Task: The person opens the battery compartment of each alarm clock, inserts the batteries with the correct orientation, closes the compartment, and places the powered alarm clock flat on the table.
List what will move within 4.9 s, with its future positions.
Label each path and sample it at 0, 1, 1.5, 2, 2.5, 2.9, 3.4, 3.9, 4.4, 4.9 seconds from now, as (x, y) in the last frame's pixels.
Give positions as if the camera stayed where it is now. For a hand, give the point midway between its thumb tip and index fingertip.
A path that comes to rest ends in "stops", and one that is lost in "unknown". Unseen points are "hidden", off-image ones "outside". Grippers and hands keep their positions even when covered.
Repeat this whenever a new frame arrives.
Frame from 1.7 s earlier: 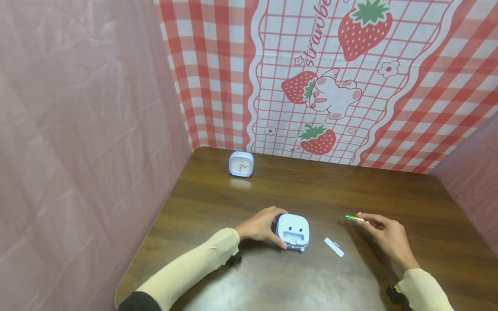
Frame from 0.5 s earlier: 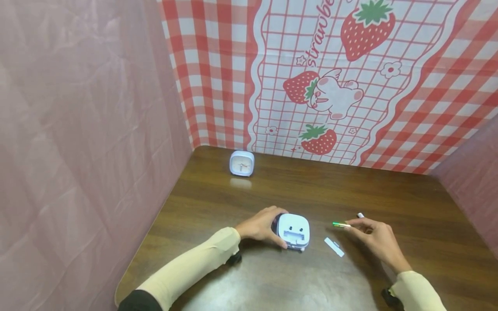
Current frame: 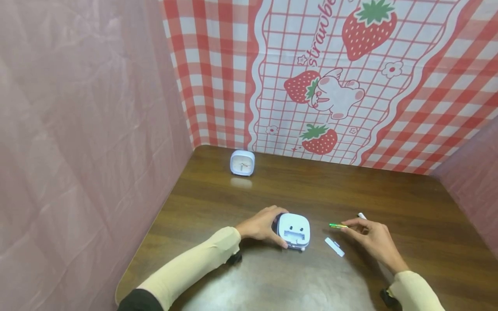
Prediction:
green battery: (338, 225) (329, 230) (324, 233) (320, 234) (316, 237) (311, 237) (305, 236) (299, 235) (296, 235) (294, 235)
right hand: (346, 227) (337, 232) (332, 234) (329, 235) (325, 238) (319, 237) (311, 237) (309, 236) stops

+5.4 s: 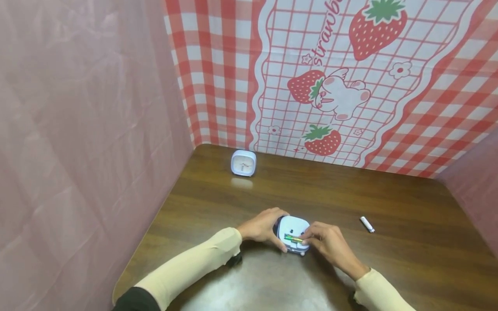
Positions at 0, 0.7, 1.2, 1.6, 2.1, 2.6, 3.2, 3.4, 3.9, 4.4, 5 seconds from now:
right hand: (307, 239) (305, 240) (306, 240) (306, 237) (303, 231) (311, 222) (324, 216) (329, 215) (334, 213) (344, 212) (359, 212)

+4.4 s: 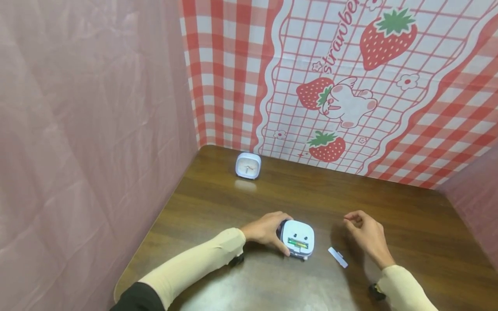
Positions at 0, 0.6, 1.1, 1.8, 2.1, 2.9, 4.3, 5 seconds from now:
right hand: (348, 218) (362, 218) (371, 220) (370, 226) (370, 225) (368, 223) (372, 230) (371, 230)

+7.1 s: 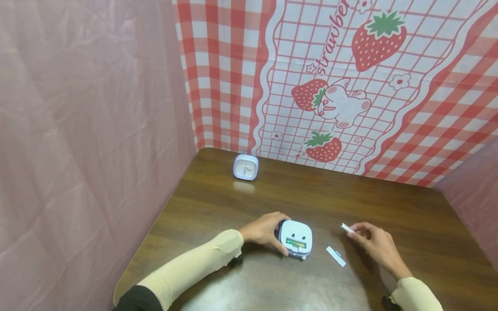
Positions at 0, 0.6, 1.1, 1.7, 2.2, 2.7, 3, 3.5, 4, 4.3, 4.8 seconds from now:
white battery: (348, 228) (341, 231) (334, 232) (326, 235) (320, 236) (318, 237) (329, 231) (352, 232) stops
right hand: (352, 230) (346, 232) (339, 235) (332, 237) (326, 240) (324, 240) (335, 234) (357, 235) (356, 236) (357, 233) (338, 252)

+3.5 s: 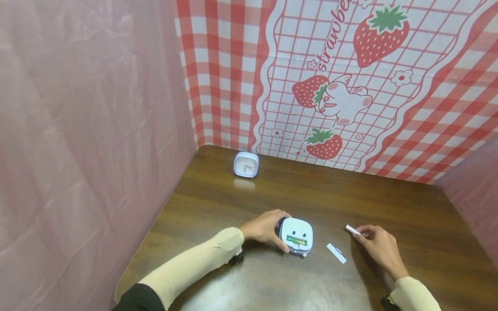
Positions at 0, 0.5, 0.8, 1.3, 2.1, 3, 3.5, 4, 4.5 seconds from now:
white battery compartment cover: (336, 253) (336, 253) (336, 253) (336, 254) (336, 247) (331, 243) (328, 234) (313, 239) (303, 243)
right hand: (358, 232) (357, 233) (358, 230) (339, 250) (339, 242) (338, 241) (334, 237) (323, 241) (312, 245)

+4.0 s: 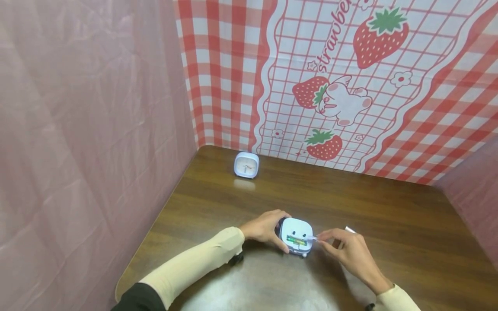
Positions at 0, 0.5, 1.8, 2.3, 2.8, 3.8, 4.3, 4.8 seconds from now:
white battery compartment cover: (313, 238) (303, 242) (296, 244) (295, 242) stops
right hand: (323, 241) (312, 245) (304, 249) stops

